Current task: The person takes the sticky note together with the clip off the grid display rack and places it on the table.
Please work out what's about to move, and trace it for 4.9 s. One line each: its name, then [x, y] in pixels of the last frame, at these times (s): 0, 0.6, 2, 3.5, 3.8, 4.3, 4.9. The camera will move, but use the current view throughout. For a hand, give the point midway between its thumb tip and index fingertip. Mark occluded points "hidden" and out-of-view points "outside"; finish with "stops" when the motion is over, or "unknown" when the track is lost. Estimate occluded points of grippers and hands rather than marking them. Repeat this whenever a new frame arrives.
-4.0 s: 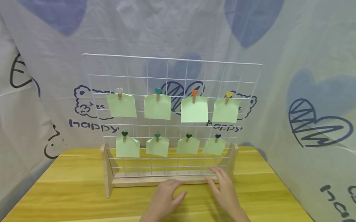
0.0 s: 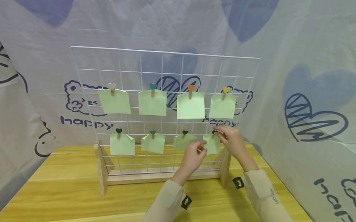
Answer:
light green sticky note: [211, 144] [212, 144] [212, 144] [214, 148] [213, 152] [213, 157] [213, 162]
blue heart wooden clip: [214, 134] [214, 134] [215, 133] [224, 135] [225, 138] [226, 145] [227, 153]
left hand: [204, 144] [203, 144] [203, 144] [204, 148] [203, 151] [203, 156] [203, 162]
right hand: [211, 129] [211, 130] [214, 130] [222, 134] [223, 137] [223, 142] [226, 151]

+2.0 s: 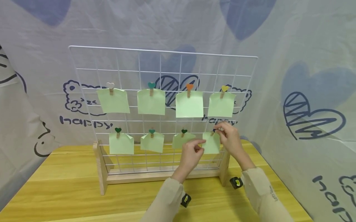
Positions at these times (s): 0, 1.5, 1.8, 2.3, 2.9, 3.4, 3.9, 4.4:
light green sticky note: [211, 143] [213, 147] [212, 150] [212, 155] [212, 161] [212, 166] [214, 172] [215, 178]
blue heart wooden clip: [214, 132] [222, 133] [223, 137] [224, 143] [226, 151] [227, 158] [229, 165] [231, 172]
left hand: [202, 143] [203, 147] [202, 150] [202, 155] [202, 160] [202, 165] [204, 171] [205, 176]
right hand: [212, 129] [221, 133] [222, 135] [222, 141] [225, 149] [226, 156] [228, 161] [230, 167]

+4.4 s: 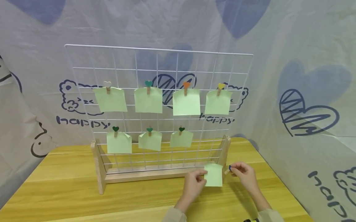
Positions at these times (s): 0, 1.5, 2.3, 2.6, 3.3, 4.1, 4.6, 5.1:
light green sticky note: [213, 175] [223, 188] [226, 191] [227, 191] [228, 191] [222, 194] stops
blue heart wooden clip: [229, 169] [234, 183] [234, 186] stops
left hand: [203, 174] [210, 185] [213, 187] [213, 187] [212, 186] [211, 182] [207, 177] [203, 171]
right hand: [227, 165] [232, 177] [231, 180] [231, 181] [231, 181] [230, 172] [224, 166] [218, 162]

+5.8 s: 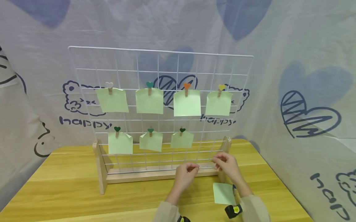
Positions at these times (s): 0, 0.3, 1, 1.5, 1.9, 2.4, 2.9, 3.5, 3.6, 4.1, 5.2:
left hand: [197, 165] [195, 163] [189, 157] [187, 153] [185, 149] [180, 144] [175, 142] [174, 139] [175, 139] stops
right hand: [210, 156] [206, 153] [198, 147] [193, 144] [191, 139] [186, 131] [183, 127] [179, 128] stops

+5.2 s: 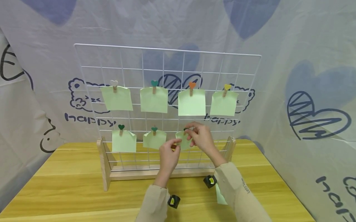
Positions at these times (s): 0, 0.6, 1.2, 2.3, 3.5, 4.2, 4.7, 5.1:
light green sticky note: [184, 141] [185, 142] [186, 142] [186, 146] [190, 156] [190, 161] [192, 166] [192, 169]
dark green heart wooden clip: [185, 131] [186, 130] [189, 129] [196, 136] [201, 147] [206, 156] [209, 162] [210, 167]
left hand: [179, 141] [179, 142] [179, 142] [179, 147] [182, 156] [182, 161] [183, 166] [184, 169]
right hand: [184, 128] [185, 127] [188, 126] [195, 132] [200, 144] [204, 153] [207, 158] [208, 163]

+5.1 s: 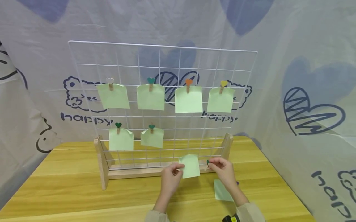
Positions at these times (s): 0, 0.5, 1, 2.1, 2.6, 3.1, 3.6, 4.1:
light green sticky note: [190, 166] [192, 171] [194, 175] [198, 184] [199, 186] stops
dark green heart wooden clip: [207, 164] [210, 169] [213, 173] [211, 184] [211, 186] stops
left hand: [182, 166] [184, 170] [187, 174] [191, 181] [191, 183] [191, 183] [188, 182] [186, 177]
right hand: [206, 160] [209, 165] [212, 169] [210, 177] [209, 180] [209, 180] [209, 178] [205, 173]

